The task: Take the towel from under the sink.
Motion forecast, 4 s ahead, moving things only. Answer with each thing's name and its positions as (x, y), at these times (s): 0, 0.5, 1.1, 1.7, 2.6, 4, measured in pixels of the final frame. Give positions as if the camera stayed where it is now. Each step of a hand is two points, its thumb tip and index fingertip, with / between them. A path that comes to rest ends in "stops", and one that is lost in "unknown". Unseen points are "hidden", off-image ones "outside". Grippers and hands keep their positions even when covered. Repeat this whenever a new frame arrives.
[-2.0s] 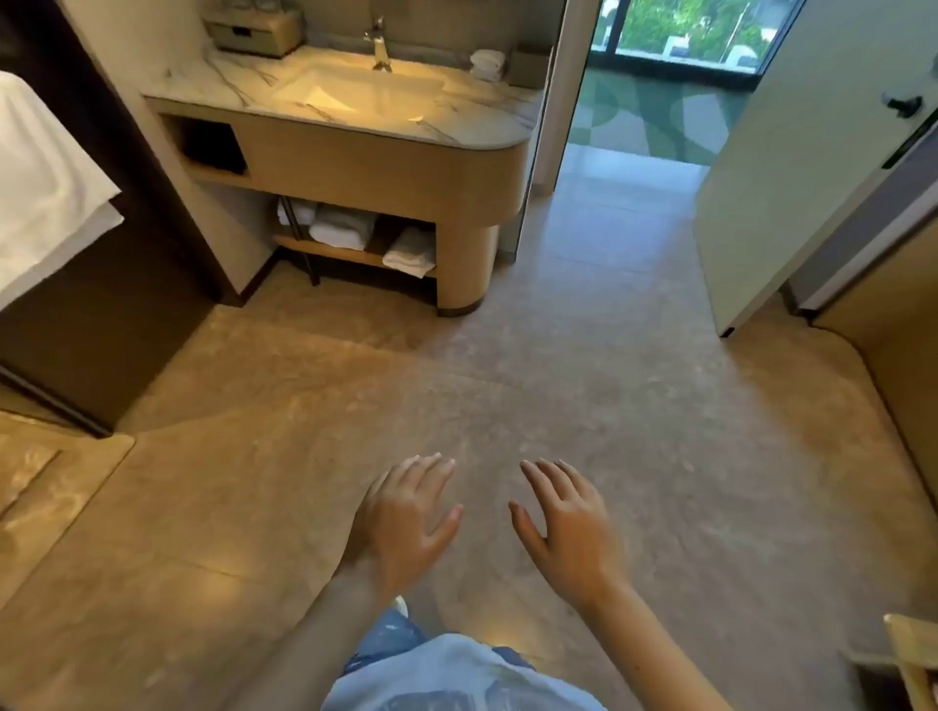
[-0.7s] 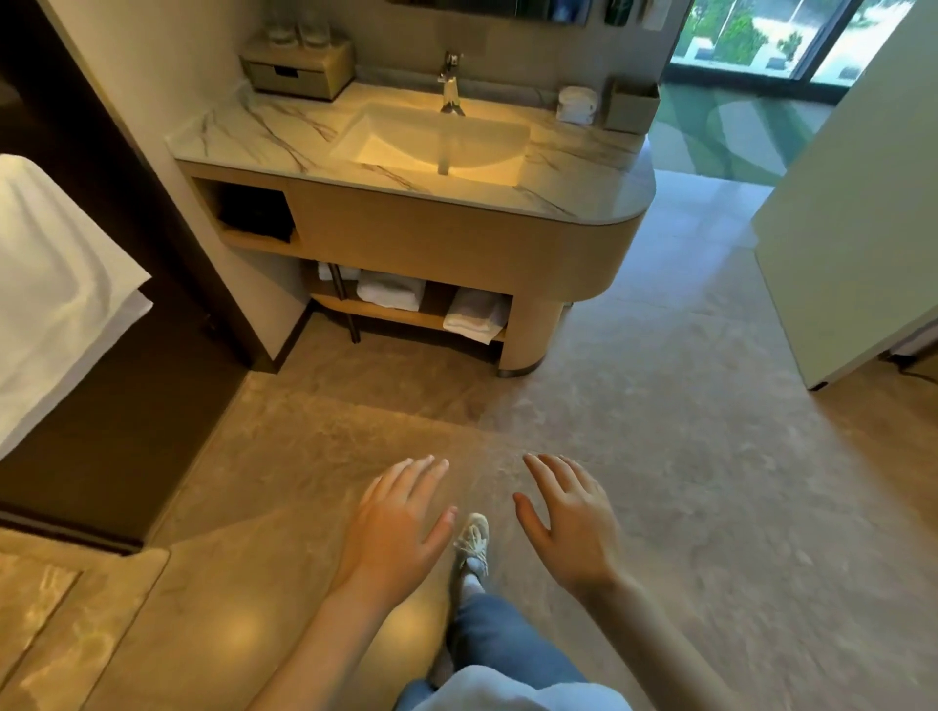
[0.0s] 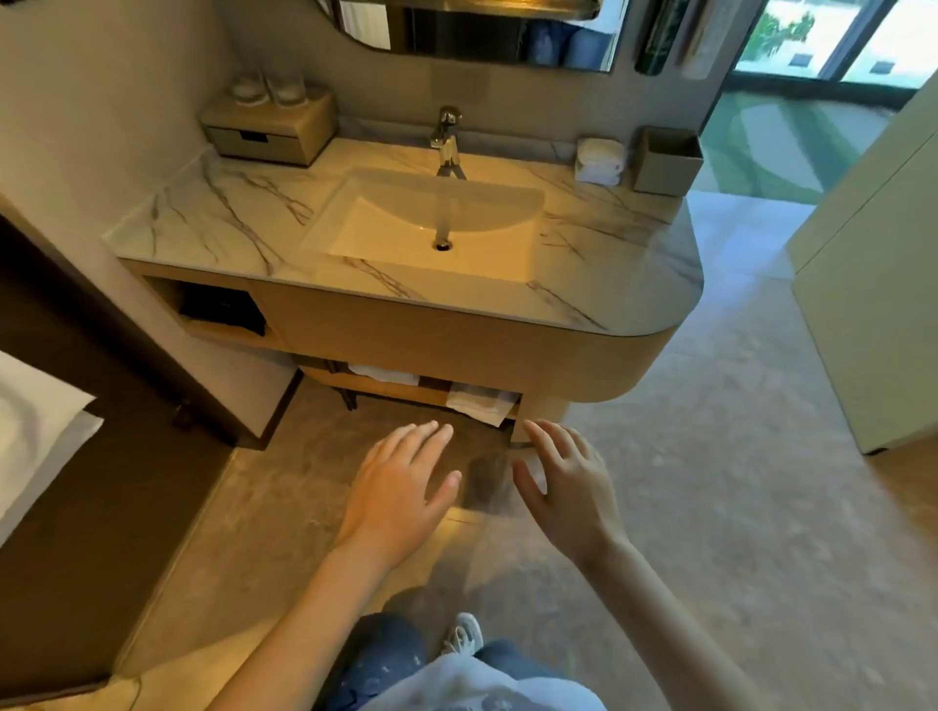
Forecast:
left hand: (453, 469)/(448, 425) (449, 388)/(453, 363) (447, 401)/(451, 386) (456, 450)/(458, 434) (457, 400)/(458, 393) (466, 410)/(467, 395)
right hand: (519, 461)/(529, 427) (493, 384)/(507, 367) (467, 403)/(476, 393) (464, 449)/(472, 440) (491, 404)/(491, 399) (489, 422)/(495, 407)

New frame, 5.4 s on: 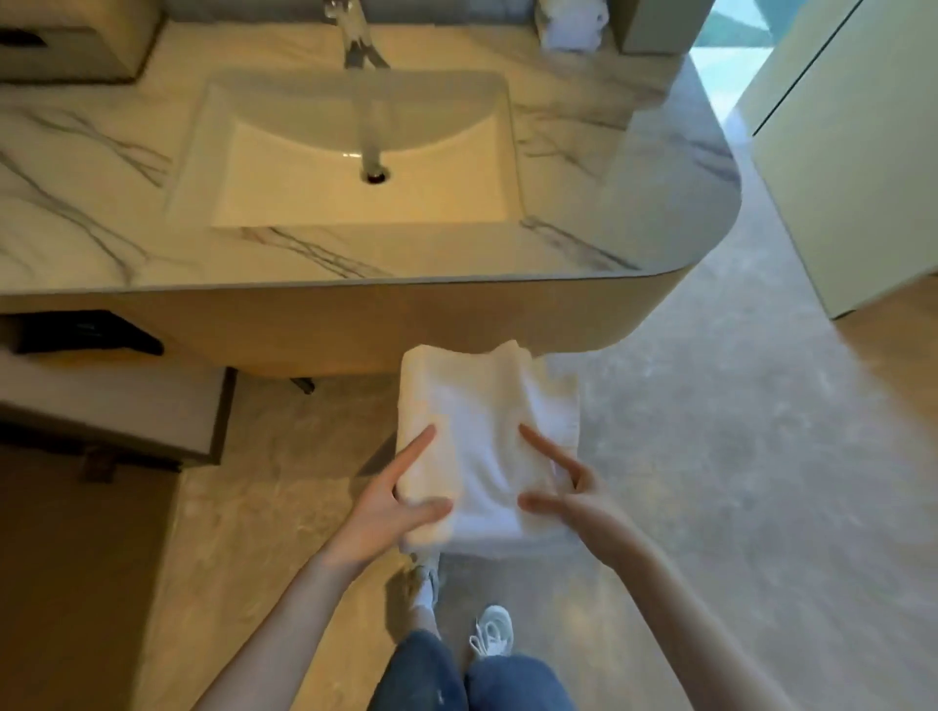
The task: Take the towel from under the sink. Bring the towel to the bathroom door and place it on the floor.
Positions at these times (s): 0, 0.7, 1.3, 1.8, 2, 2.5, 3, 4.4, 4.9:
white towel with small label: (484, 447) (452, 133) (308, 13) (331, 157) (455, 260) outside outside outside hidden
left hand: (451, 502)/(435, 428) (399, 217)/(358, 78) (284, 116)/outside (398, 248)/(245, 213) (533, 345)/(390, 360) outside outside outside unknown
right hand: (516, 502)/(520, 431) (492, 224)/(525, 114) (385, 99)/outside (413, 193)/(319, 106) (500, 266)/(410, 194) (893, 439)/(877, 400) outside outside unknown

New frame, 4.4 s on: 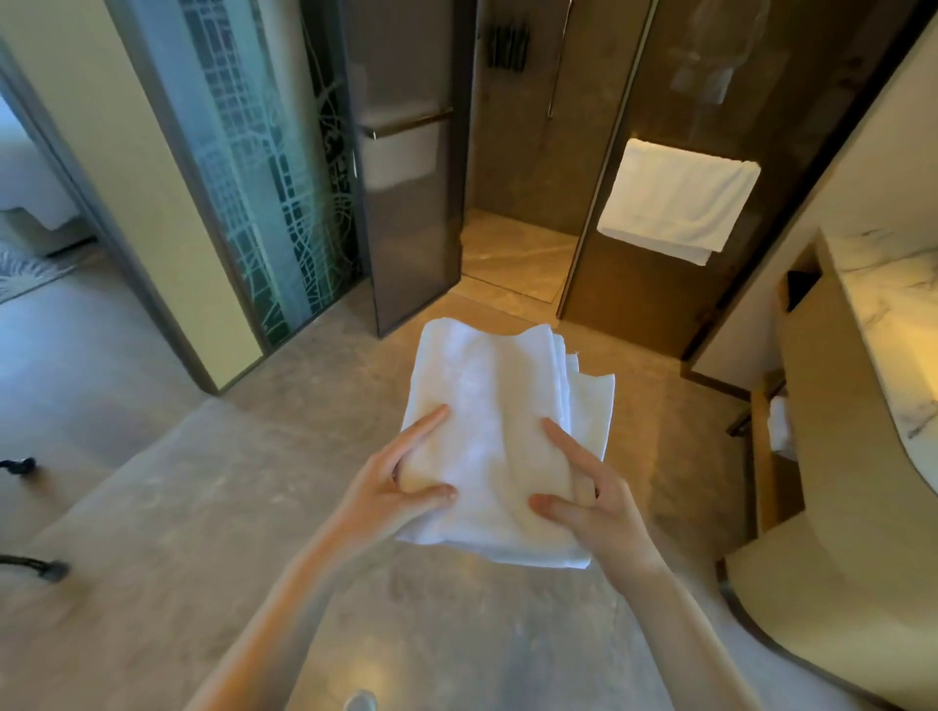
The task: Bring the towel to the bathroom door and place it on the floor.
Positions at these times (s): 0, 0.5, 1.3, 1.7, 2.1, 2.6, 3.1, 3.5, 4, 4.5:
white towel with small label: (501, 443) (338, 356) (418, 213) (429, 191) (438, 154) (477, 154) (516, 168) (513, 218) (508, 306) (507, 340)
left hand: (457, 492)/(448, 409) (289, 387)/(297, 323) (387, 231)/(390, 192) (404, 202)/(410, 175) (415, 161)/(423, 142) (456, 166)/(463, 143) (497, 180)/(501, 163) (496, 225)/(501, 212) (496, 310)/(499, 298) (498, 344)/(500, 330)
right hand: (532, 506)/(544, 426) (366, 413)/(381, 348) (429, 248)/(445, 209) (439, 218)/(452, 187) (442, 175)/(458, 151) (481, 170)/(494, 150) (522, 181)/(532, 163) (516, 231)/(525, 216) (512, 317)/(518, 306) (510, 350)/(516, 340)

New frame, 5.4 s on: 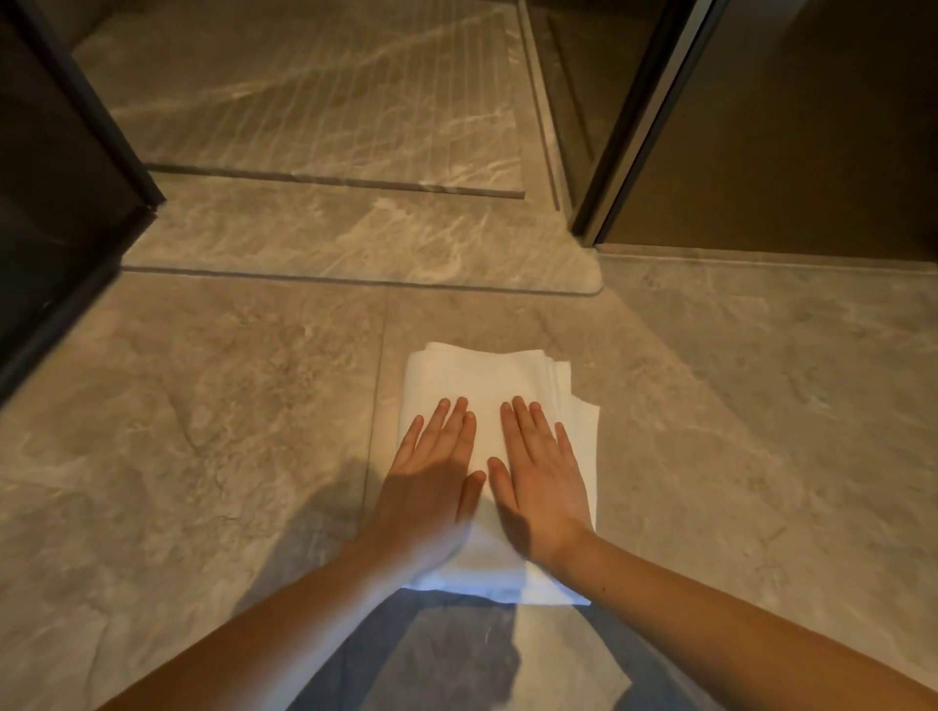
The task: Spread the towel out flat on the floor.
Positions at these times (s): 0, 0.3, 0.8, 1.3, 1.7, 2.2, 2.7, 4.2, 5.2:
white towel with small label: (495, 472) (495, 471) (497, 488) (500, 496) (495, 492) (498, 490) (499, 489) (492, 506) (501, 492)
left hand: (476, 466)/(467, 412) (477, 465)/(467, 411) (478, 485)/(468, 429) (513, 529)/(508, 450) (564, 627)/(561, 513) (576, 580)/(590, 508) (575, 589)/(596, 584) (460, 586)/(445, 547) (351, 558)/(349, 522)
right hand: (496, 454)/(510, 400) (496, 456)/(507, 403) (497, 474)/(509, 416) (593, 493)/(595, 440) (589, 568)/(591, 493) (586, 567)/(591, 493) (584, 568)/(589, 494) (546, 584)/(560, 477) (561, 584)/(537, 453)

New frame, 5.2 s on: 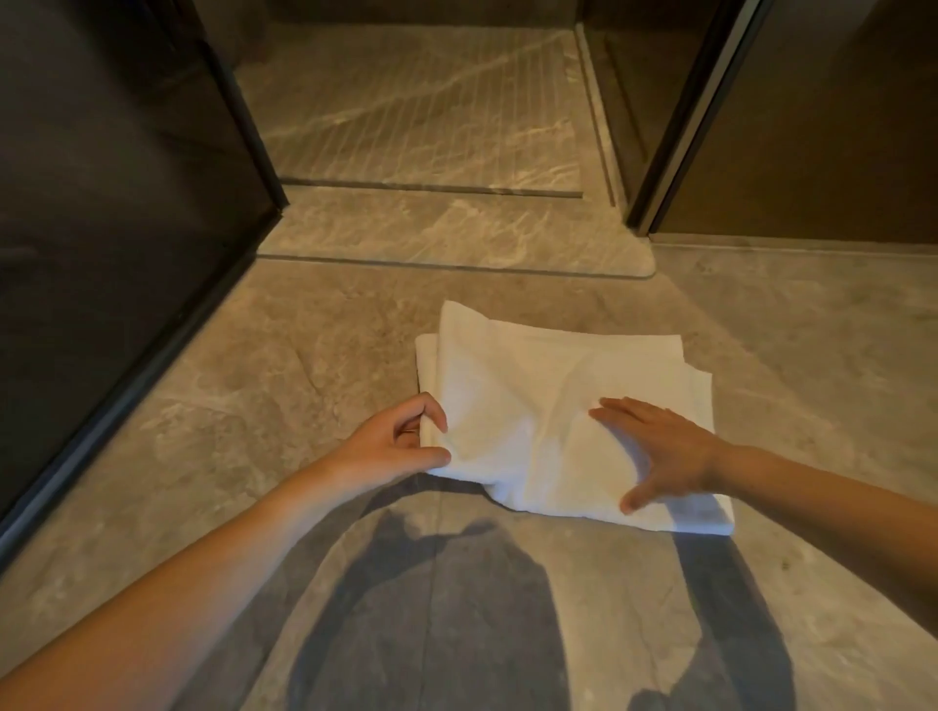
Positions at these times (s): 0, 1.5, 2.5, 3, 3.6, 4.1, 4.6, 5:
white towel with small label: (564, 422) (556, 419) (549, 404) stops
left hand: (449, 453)/(445, 432) (485, 441)/(476, 390) (454, 317)/(448, 293) (463, 316)/(462, 302) (468, 338)/(468, 316) (457, 357)/(461, 337) (481, 385)/(484, 364) (482, 383)/(487, 374)
right hand: (616, 507)/(594, 404) (540, 426)/(541, 382) (536, 406)/(533, 362) (536, 406)/(533, 362) (532, 368)/(540, 303) (570, 365)/(570, 363) (570, 380)/(565, 376) (578, 394)/(567, 382)

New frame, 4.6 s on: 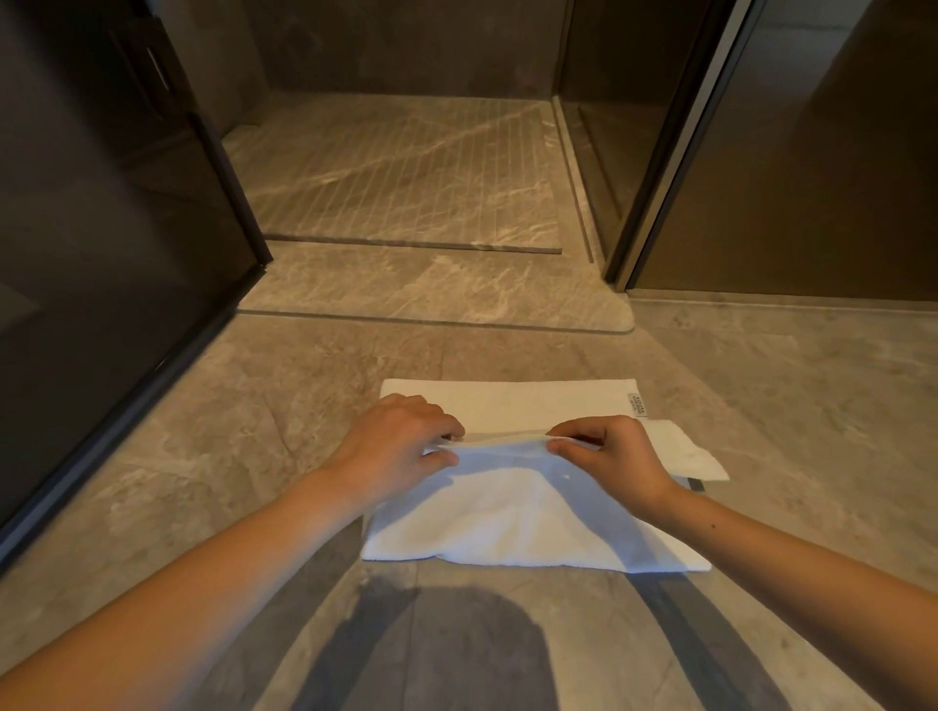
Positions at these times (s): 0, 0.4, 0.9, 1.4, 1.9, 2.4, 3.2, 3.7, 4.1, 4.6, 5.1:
white towel with small label: (525, 472) (526, 470) (525, 472) (525, 478) (532, 518) (533, 553) (509, 416) (509, 398) (507, 441) (511, 459) (509, 485)
left hand: (460, 449)/(463, 427) (462, 446)/(467, 436) (441, 449)/(455, 463) (436, 502)/(471, 474) (414, 615)/(457, 576) outside/(461, 684) (413, 477)/(451, 456) (409, 465)/(447, 441) (400, 569)/(438, 534) (394, 604)/(440, 577) (445, 514)/(457, 486)
right hand: (551, 443)/(546, 438) (561, 457)/(549, 443) (570, 463)/(559, 474) (577, 502)/(546, 478) (611, 614)/(562, 586) outside/(548, 685) (538, 480)/(513, 448) (538, 473)/(517, 450) (558, 567)/(538, 549) (551, 593)/(530, 597) (545, 506)/(534, 478)

